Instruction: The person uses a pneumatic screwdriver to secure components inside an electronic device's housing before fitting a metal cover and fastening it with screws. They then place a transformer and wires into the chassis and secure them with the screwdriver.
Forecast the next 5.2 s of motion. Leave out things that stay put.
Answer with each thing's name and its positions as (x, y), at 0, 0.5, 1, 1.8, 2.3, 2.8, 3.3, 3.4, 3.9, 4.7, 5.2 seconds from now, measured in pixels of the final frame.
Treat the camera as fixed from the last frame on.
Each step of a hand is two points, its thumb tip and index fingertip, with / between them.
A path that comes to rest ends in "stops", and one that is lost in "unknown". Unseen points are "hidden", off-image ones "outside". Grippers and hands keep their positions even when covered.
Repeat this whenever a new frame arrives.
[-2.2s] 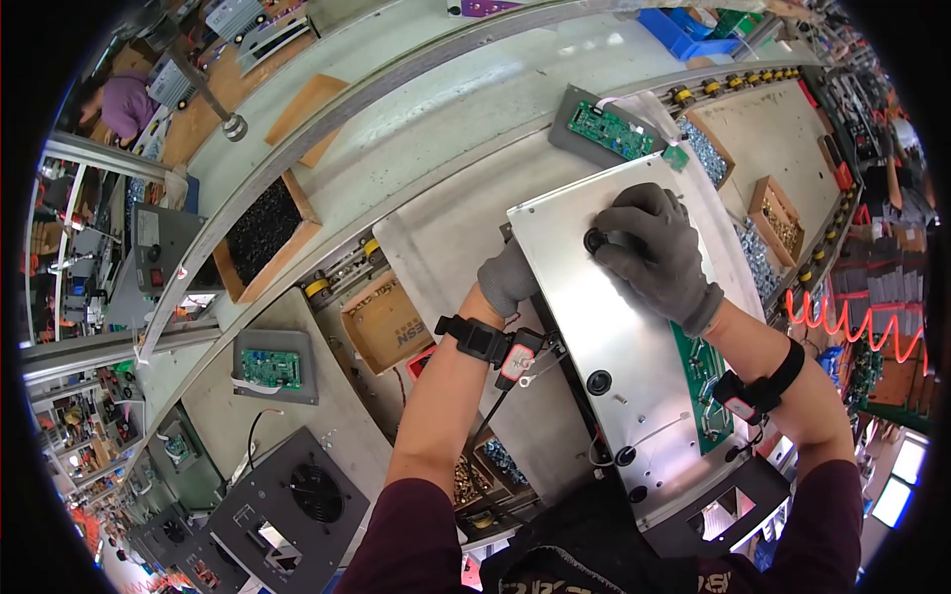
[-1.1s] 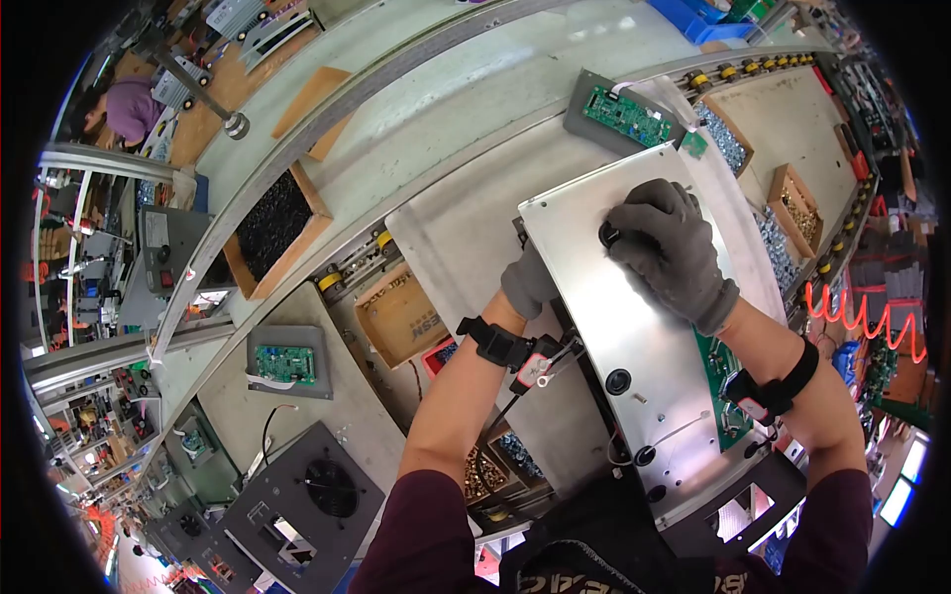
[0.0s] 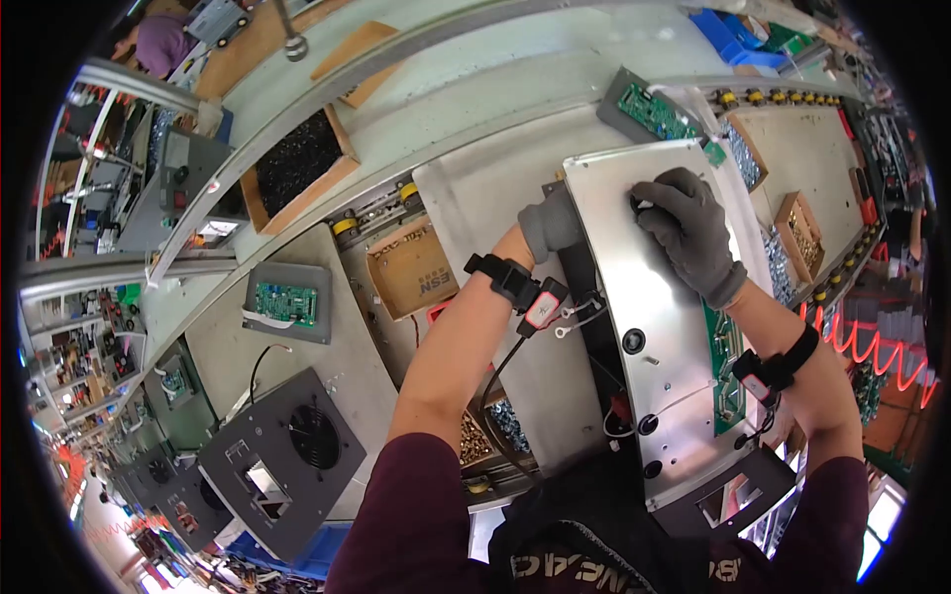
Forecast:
housing with silver metal cover: (666, 324) (666, 324) (666, 324) (672, 355) (684, 329) (734, 313) (732, 295) (730, 294) (757, 242) (752, 243) (802, 230)
short red and black lead with white plug: (643, 205) (639, 188) (675, 171) (671, 153) stops
gray panel with green circuit board: (651, 113) (651, 113) (651, 113) (651, 113) (651, 113) (651, 113) (651, 113) (651, 113) (651, 113) (731, 155) hidden
gray conveyor pallet: (498, 193) (498, 193) (498, 193) (498, 193) (498, 193) (498, 193) (498, 193) (498, 193) (498, 193) (671, 331) (737, 289)
left hand: (610, 233)/(623, 210) (604, 218)/(611, 195) (511, 344)/(507, 324) (537, 433)/(535, 419) (539, 439)/(518, 424) (592, 416)/(566, 401) (603, 396)/(588, 393) (600, 388)/(585, 393) (601, 383)/(586, 383) (602, 381)/(586, 374) (689, 327)/(679, 323)
right hand: (650, 219)/(644, 195) (642, 223)/(642, 202) (748, 223)/(741, 206) (708, 546)/(719, 542) (760, 510)/(769, 516) (798, 481)/(811, 470) (806, 458)/(816, 450) (806, 458)/(815, 449) (868, 377)/(872, 357) (784, 201)/(774, 197) unknown

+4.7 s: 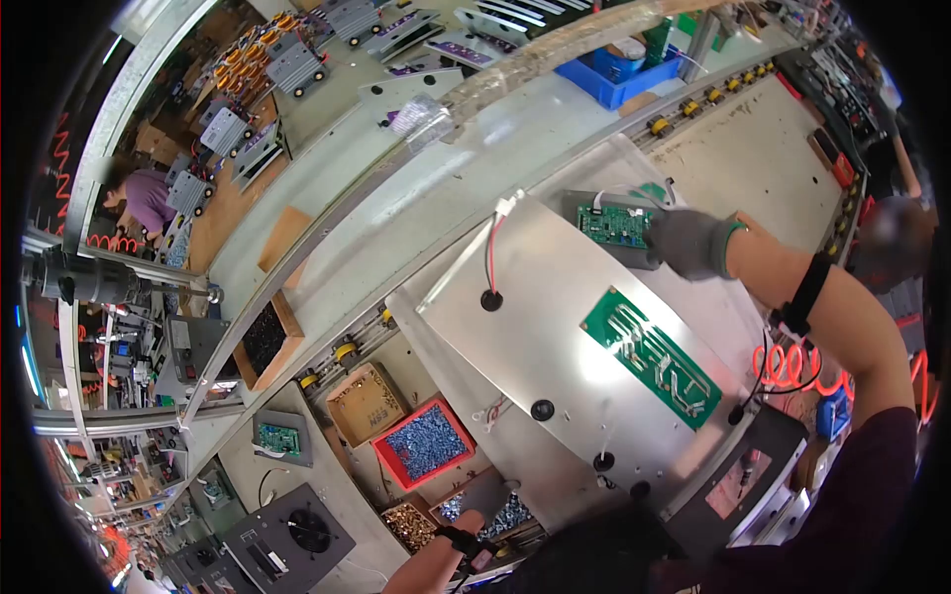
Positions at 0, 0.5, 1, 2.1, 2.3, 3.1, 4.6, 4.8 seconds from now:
housing with silver metal cover: (587, 356) (714, 279) (792, 242) (792, 205) stops
gray panel with green circuit board: (615, 227) (897, 448) hidden hidden hidden hidden hidden hidden
gray conveyor pallet: (542, 445) (646, 365) (747, 287) (755, 241) (774, 242) hidden hidden hidden
gray conveyor pallet: (297, 490) (297, 490) (297, 490) (395, 478) (428, 476) (436, 473) (391, 517) (391, 517)
dark gray chassis with fan: (287, 542) (287, 542) (287, 542) (362, 527) (399, 518) (449, 518) stops
gray panel with green circuit board: (281, 437) (281, 437) (281, 437) (354, 392) (385, 367) (451, 337) (452, 326) (452, 326)
left hand: (518, 483)/(510, 477) (615, 415)/(605, 413) (472, 523)/(448, 513) (513, 554)/(482, 546) (546, 546)/(525, 529) (406, 567)/(404, 558) (279, 582)/(274, 573) (320, 593)/(313, 580)

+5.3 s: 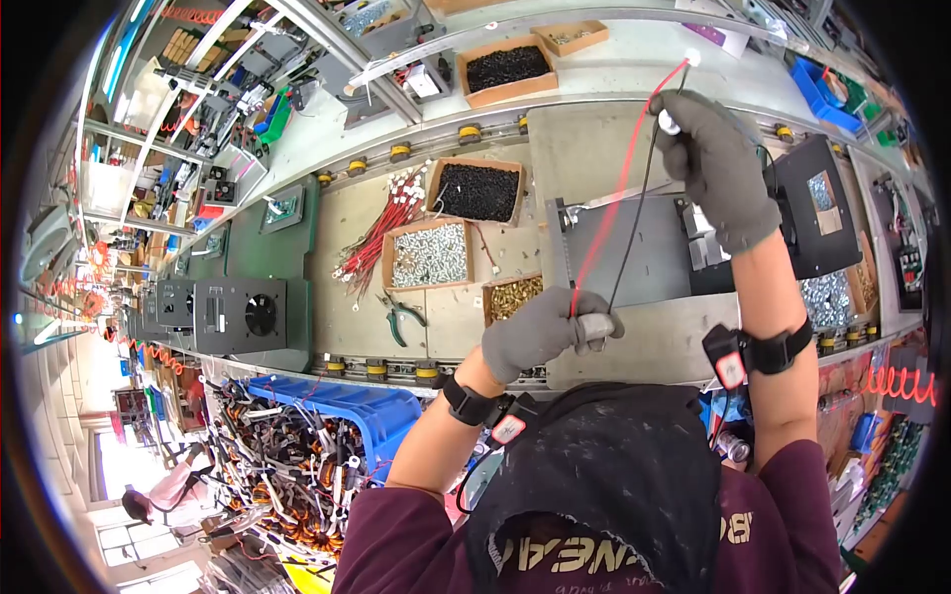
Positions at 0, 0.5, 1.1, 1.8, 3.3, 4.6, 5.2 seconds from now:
socket with long red and black wires: (624, 200) (543, 254) (499, 284) (527, 283) (527, 206) (559, 255) (559, 255)
copper coil transformer with leads: hidden hidden hidden (239, 524) (417, 311) (539, 350) (551, 353)
left hand: (615, 332)/(613, 337) (570, 273)/(581, 280) (510, 297)/(519, 297) (231, 513)/(235, 522) (496, 241)/(487, 274) (599, 337)/(594, 330) (582, 352)/(578, 351)
right hand: (674, 103)/(656, 113) (595, 297)/(596, 269) (571, 284)/(562, 270) (552, 287)/(548, 266) (572, 218)/(556, 199) (643, 354)/(635, 339) (628, 349)/(631, 354)

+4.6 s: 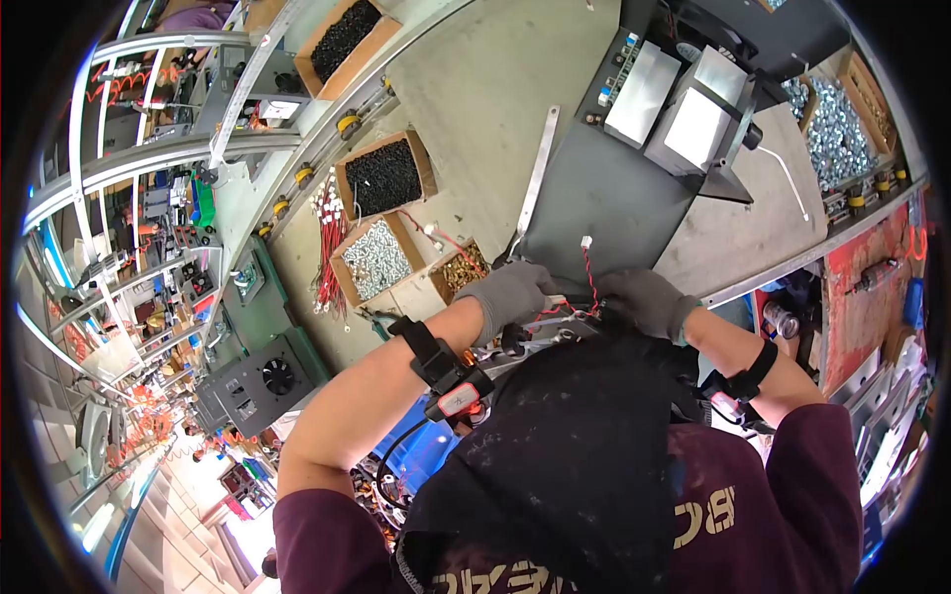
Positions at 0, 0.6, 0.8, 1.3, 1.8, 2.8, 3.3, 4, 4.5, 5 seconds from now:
dark gray chassis with fan: (669, 134) (669, 134) (669, 134) (653, 141) (645, 134) (663, 135) (676, 137) (679, 117) (651, 115) (631, 112)
copper coil transformer with leads: (483, 345) (507, 333) (508, 324) (522, 332) (460, 226) (506, 273) (625, 232) (623, 218) (656, 219) (581, 195)
left hand: (546, 305)/(544, 292) (540, 319)/(538, 316) (537, 324)/(542, 317) (534, 319)/(534, 311) (402, 213)/(412, 179) (480, 272)/(496, 250) (626, 216)/(627, 207) (653, 238)/(648, 228) (622, 215)/(638, 198) (532, 205)/(543, 185)
right hand: (609, 304)/(594, 288) (595, 294)/(606, 292) (595, 299)/(606, 297) (600, 281)/(599, 267) (545, 280)/(537, 276) (587, 314)/(581, 291) (642, 330)/(632, 319) (760, 105)/(760, 72) outside outside

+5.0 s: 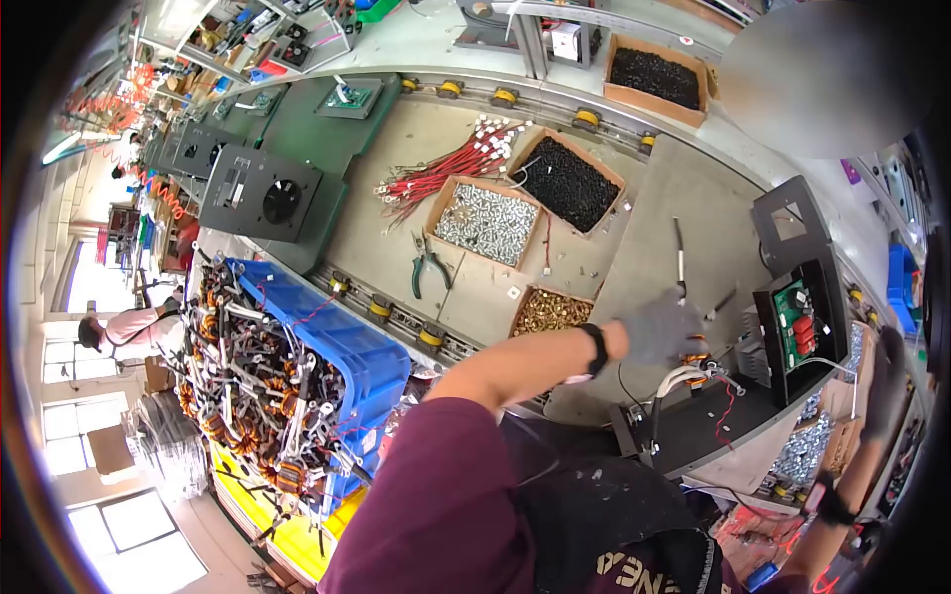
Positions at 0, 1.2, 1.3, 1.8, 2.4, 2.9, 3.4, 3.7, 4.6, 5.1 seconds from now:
copper coil transformer with leads: (692, 361) (700, 361) (700, 361) (700, 361) (700, 361) (700, 361) (701, 368) (700, 387) (722, 397) (722, 400)
red and black power screwdriver: hidden (746, 539) (748, 536) (752, 516) (681, 505) (724, 520) (716, 489) (718, 486) (725, 481) (730, 502)
left hand: (677, 343)/(692, 339) (492, 288)/(494, 289) (518, 318)/(532, 315) (722, 473)/(713, 454) (640, 450)/(637, 438) (662, 343)/(671, 314) (693, 356)/(703, 346) (689, 369)/(693, 366) (716, 385)/(714, 372) (681, 340)/(684, 328)
right hand: (882, 348)/(886, 332) (751, 536)/(759, 530) (751, 539)/(763, 528) (738, 540)/(755, 513) (663, 527)/(706, 499) (701, 538)/(724, 517) (699, 504)/(720, 493) (701, 502)/(725, 486) (717, 488)/(743, 476) (720, 513)/(737, 500)

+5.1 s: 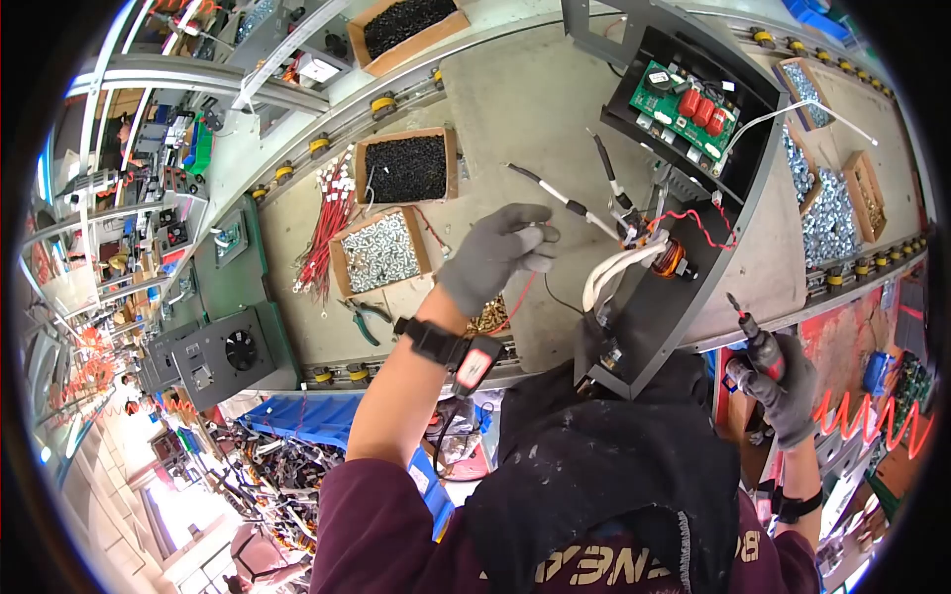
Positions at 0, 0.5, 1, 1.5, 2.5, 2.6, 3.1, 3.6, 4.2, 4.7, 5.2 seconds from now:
copper coil transformer with leads: (661, 254) (661, 254) (661, 254) (658, 246) (670, 247) (682, 250) (653, 249) stops
red and black power screwdriver: (762, 350) (679, 405) (703, 411) (757, 350) (736, 318) (732, 314) (731, 312) (824, 357) hidden hidden hidden
left hand: (548, 234)/(555, 216) (586, 312)/(602, 327) (645, 321)/(640, 303) (587, 252)/(606, 205) (652, 249)/(658, 230) (664, 250)/(669, 234) (635, 248)/(645, 225) (455, 264)/(460, 249) (420, 254)/(419, 242) (366, 268)/(337, 259) (594, 323)/(612, 324)
right hand: (747, 378)/(769, 343) (662, 446)/(697, 391) (691, 447)/(714, 399) (745, 395)/(759, 358) (738, 350)/(750, 318) (733, 343)/(745, 315) (729, 336)/(745, 307) (819, 353)/(832, 357) unknown

